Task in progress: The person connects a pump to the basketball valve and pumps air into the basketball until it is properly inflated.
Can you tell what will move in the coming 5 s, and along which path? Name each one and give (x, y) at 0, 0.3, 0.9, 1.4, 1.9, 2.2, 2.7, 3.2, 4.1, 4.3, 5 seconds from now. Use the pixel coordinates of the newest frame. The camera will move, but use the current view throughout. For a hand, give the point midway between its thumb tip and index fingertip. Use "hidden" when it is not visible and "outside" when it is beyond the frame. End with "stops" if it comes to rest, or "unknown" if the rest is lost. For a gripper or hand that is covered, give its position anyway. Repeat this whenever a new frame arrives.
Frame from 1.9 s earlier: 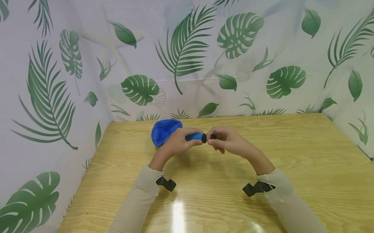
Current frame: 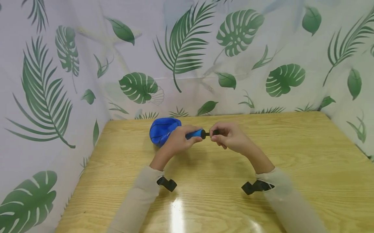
small blue basketball: (164, 131) (164, 131) (156, 129) (163, 131) (159, 130) (154, 129) (164, 131) (162, 131) (158, 131) (160, 131) (164, 132)
blue and black hand pump: (199, 134) (199, 135) (189, 127) (197, 133) (192, 130) (187, 127) (198, 136) (197, 134) (192, 130) (194, 132) (200, 135)
left hand: (207, 132) (208, 133) (197, 126) (205, 131) (200, 128) (196, 125) (207, 134) (205, 132) (200, 128) (202, 130) (208, 133)
right hand: (215, 136) (210, 137) (220, 132) (214, 135) (215, 135) (222, 131) (209, 139) (211, 137) (223, 133) (217, 138) (219, 139)

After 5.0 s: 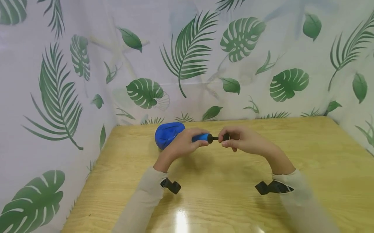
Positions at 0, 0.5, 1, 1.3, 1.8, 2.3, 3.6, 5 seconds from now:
right hand: (224, 141) (237, 137) (222, 142) (221, 146) (243, 142) (221, 142) (227, 141) (230, 140)

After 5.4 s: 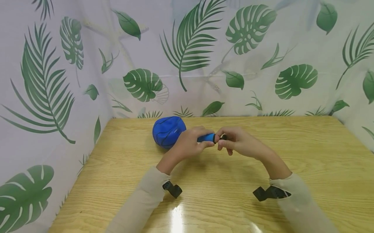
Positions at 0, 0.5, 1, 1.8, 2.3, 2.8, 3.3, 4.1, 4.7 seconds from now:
blue and black hand pump: (210, 137) (205, 131) (207, 133) (204, 131) (206, 132) (209, 138) (205, 132) (209, 136) (205, 131)
left hand: (218, 137) (212, 130) (215, 131) (212, 130) (213, 131) (218, 137) (212, 132) (216, 135) (212, 130)
right hand: (221, 142) (242, 135) (235, 135) (233, 135) (237, 130) (221, 142) (233, 138) (224, 140) (234, 135)

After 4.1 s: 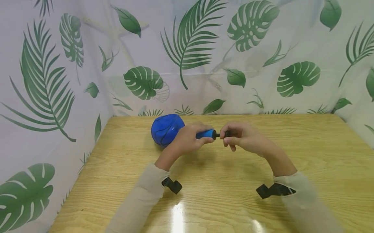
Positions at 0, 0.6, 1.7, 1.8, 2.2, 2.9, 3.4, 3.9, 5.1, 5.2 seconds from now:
right hand: (225, 138) (235, 134) (221, 141) (221, 142) (229, 141) (240, 133) (221, 139) (230, 136) (221, 140) (221, 140)

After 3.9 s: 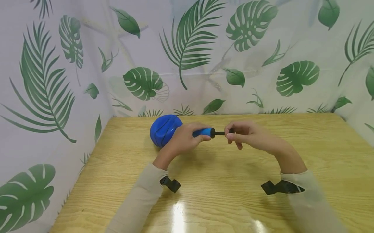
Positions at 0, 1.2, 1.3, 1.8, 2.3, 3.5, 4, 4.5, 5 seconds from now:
blue and black hand pump: (208, 132) (210, 136) (210, 136) (207, 132) (202, 127) (210, 136) (208, 133) (204, 127) (205, 130)
left hand: (215, 131) (217, 135) (217, 135) (214, 130) (209, 126) (218, 134) (215, 132) (210, 126) (212, 129)
right hand: (230, 136) (221, 140) (221, 140) (229, 136) (243, 129) (221, 140) (226, 138) (243, 130) (233, 133)

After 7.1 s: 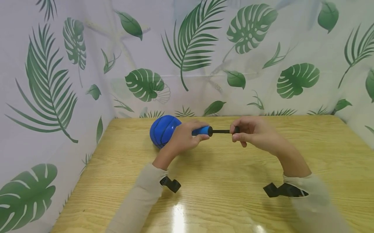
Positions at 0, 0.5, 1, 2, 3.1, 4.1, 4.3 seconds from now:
right hand: (233, 135) (222, 140) (221, 141) (242, 131) (220, 138) (245, 130) (244, 131)

